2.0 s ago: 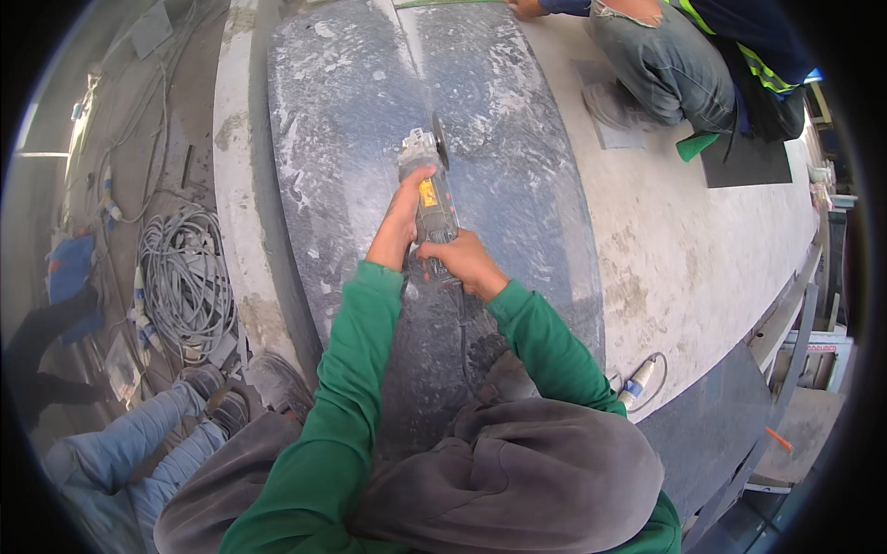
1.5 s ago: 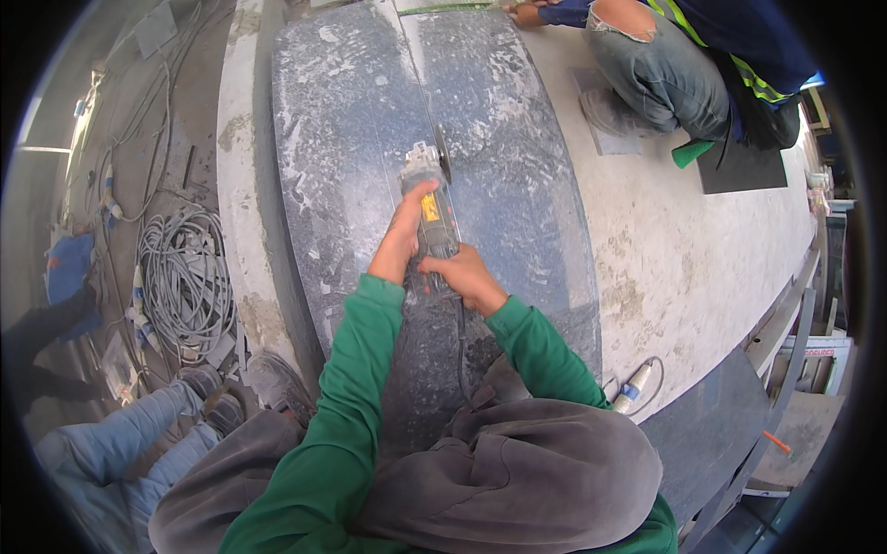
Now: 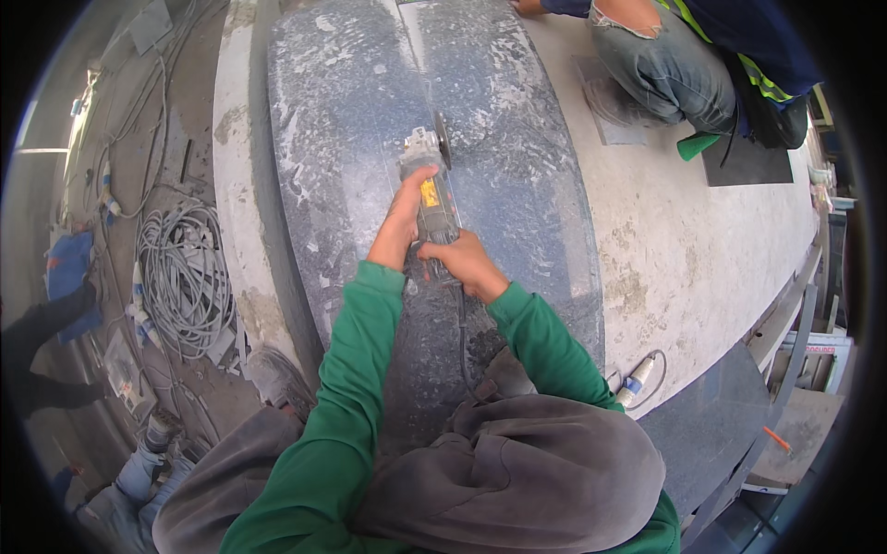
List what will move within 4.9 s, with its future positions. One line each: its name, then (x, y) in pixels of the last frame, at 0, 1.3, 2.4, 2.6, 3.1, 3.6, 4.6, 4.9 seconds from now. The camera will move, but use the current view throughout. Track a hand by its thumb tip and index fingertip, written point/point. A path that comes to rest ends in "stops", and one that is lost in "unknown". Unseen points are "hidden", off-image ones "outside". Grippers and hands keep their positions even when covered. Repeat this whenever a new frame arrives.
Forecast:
grey angle grinder with yellow label: (431, 198) (427, 185) (436, 206) (426, 180) (430, 200) (433, 209) (437, 215) (428, 196)
left hand: (433, 165)/(441, 179) (430, 155)/(438, 170) (438, 174)/(444, 186) (431, 153)/(437, 167) (433, 168)/(441, 182) (438, 177)/(445, 190) (440, 185)/(445, 196) (432, 165)/(440, 178)
right hand: (421, 251)/(422, 245) (419, 239)/(420, 233) (425, 262)/(426, 253) (419, 237)/(420, 231) (421, 254)/(422, 245) (425, 262)/(427, 255) (426, 270)/(428, 262) (420, 252)/(421, 243)

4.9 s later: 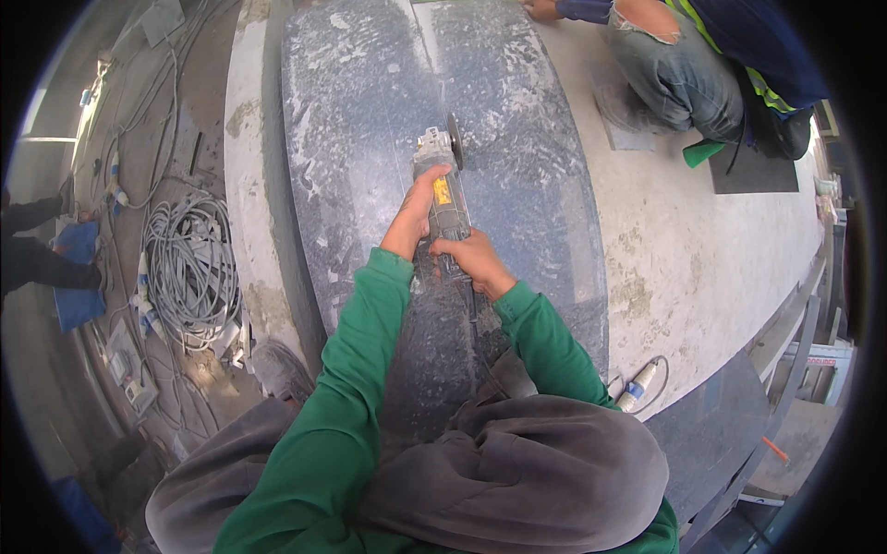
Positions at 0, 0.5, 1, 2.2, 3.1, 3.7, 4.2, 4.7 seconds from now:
grey angle grinder with yellow label: (442, 195) (448, 212) (449, 217) (447, 216) (443, 235) (449, 237) stops
left hand: (447, 165)/(454, 178) (452, 180)/(459, 193) (453, 184)/(460, 198) (451, 183)/(457, 195) (451, 203)/(451, 207) (456, 207)/(455, 211) stops
right hand: (433, 250)/(434, 242) (437, 263)/(440, 255) (438, 269)/(441, 257) (438, 269)/(437, 257) (438, 293)/(446, 262) (440, 291)/(441, 268) stops

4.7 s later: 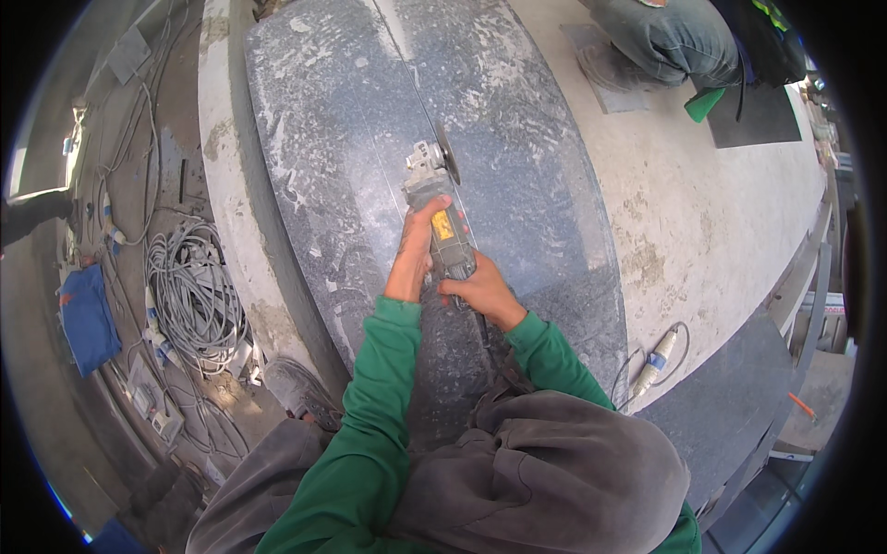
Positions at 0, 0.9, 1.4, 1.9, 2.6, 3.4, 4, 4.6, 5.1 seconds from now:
grey angle grinder with yellow label: (443, 229) (429, 191) (432, 187) (438, 208) (430, 191) (436, 204) (443, 224) (439, 214) (433, 201)
left hand: (446, 195)/(448, 199) (433, 159)/(438, 170) (435, 158)/(440, 168) (440, 176)/(445, 183) (434, 160)/(441, 170) (439, 172)/(446, 181) (446, 192)/(451, 198) (443, 182)/(447, 190) (436, 169)/(443, 178)
right hand: (442, 286)/(442, 264) (428, 246)/(427, 235) (430, 243)/(429, 236) (435, 265)/(434, 255) (429, 249)/(429, 241) (433, 260)/(433, 252) (441, 283)/(439, 271) (438, 272)/(437, 261) (432, 256)/(432, 249)

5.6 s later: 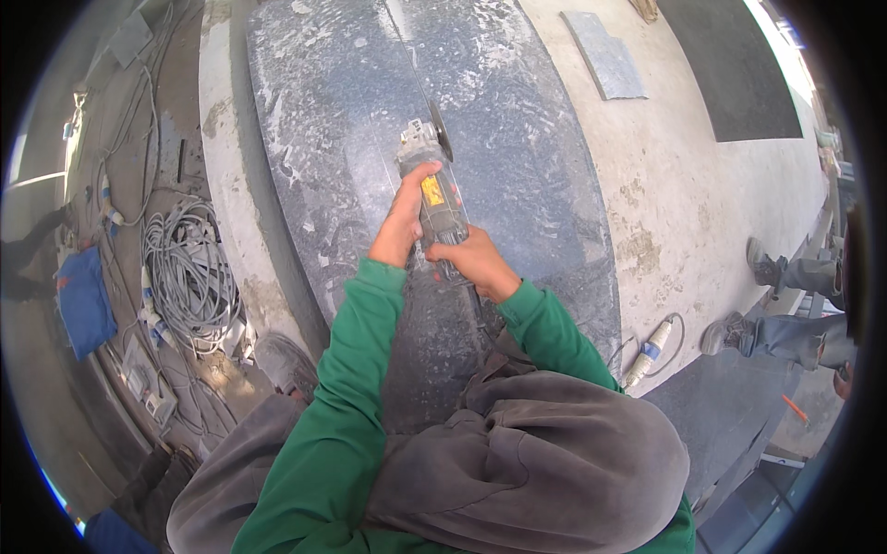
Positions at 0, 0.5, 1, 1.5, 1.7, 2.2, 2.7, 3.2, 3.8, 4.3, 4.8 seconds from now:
right hand: (431, 252)/(430, 240) (431, 250)/(430, 239) (434, 259)/(432, 246) (431, 254)/(430, 241) (433, 258)/(432, 248) (428, 241)/(427, 233) (433, 254)/(432, 243) (434, 261)/(434, 250) (431, 249)/(431, 238) (437, 264)/(435, 253) (437, 268)/(437, 256)

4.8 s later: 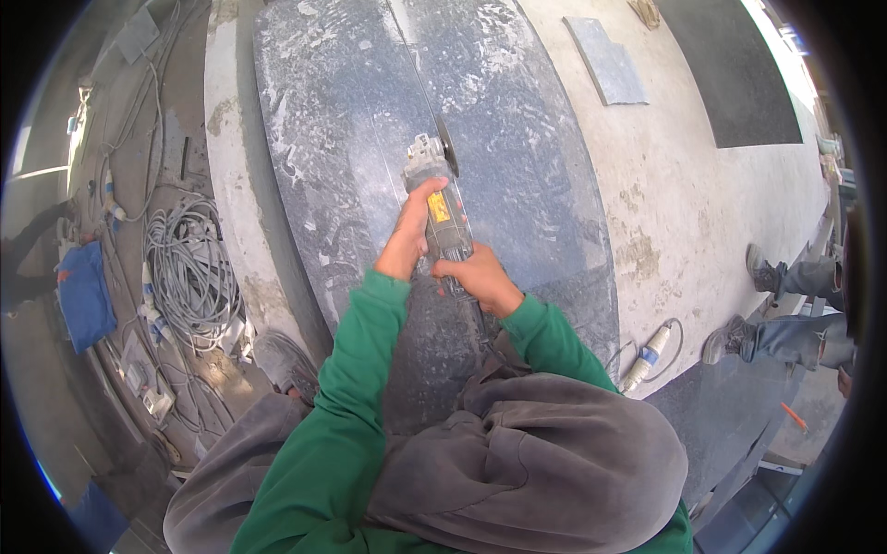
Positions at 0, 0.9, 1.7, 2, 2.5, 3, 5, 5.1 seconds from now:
grey angle grinder with yellow label: (439, 211) (431, 187) (433, 204) (441, 219) (436, 206) (441, 225) (437, 215) (434, 208)
left hand: (444, 178)/(451, 188) (434, 157)/(441, 169) (439, 172)/(444, 181) (445, 187)/(451, 196) (440, 173)/(446, 183) (446, 189)/(450, 198) (444, 187)/(451, 199) (437, 177)/(446, 191)
right hand: (435, 269)/(435, 257) (428, 247)/(428, 239) (431, 262)/(431, 252) (437, 279)/(435, 266) (433, 263)/(433, 253) (438, 283)/(436, 269) (436, 280)/(435, 269) (431, 268)/(430, 259)

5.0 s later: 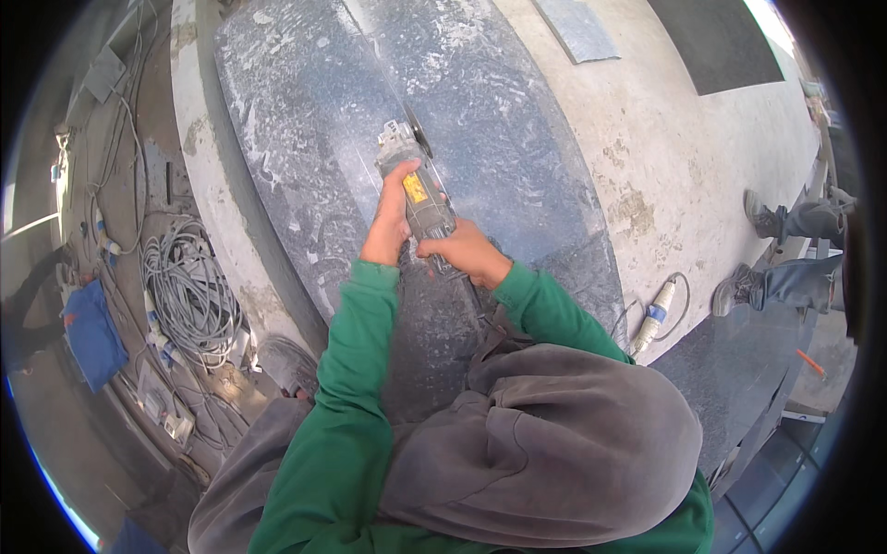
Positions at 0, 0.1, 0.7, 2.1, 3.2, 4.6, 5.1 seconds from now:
grey angle grinder with yellow label: (416, 193) (412, 186) (423, 206) (410, 182) (422, 201) (430, 217) (433, 224)
left hand: (418, 163)/(429, 175) (411, 155)/(423, 168) (421, 171)/(431, 183) (410, 150)/(421, 164) (422, 168)/(431, 178) (428, 185)/(435, 193) (432, 192)/(438, 199)
right hand: (423, 256)/(421, 247) (416, 246)/(415, 237) (426, 266)/(425, 252) (414, 239)/(414, 227) (428, 260)/(427, 246) (433, 278)/(433, 260) (436, 286)/(436, 266)

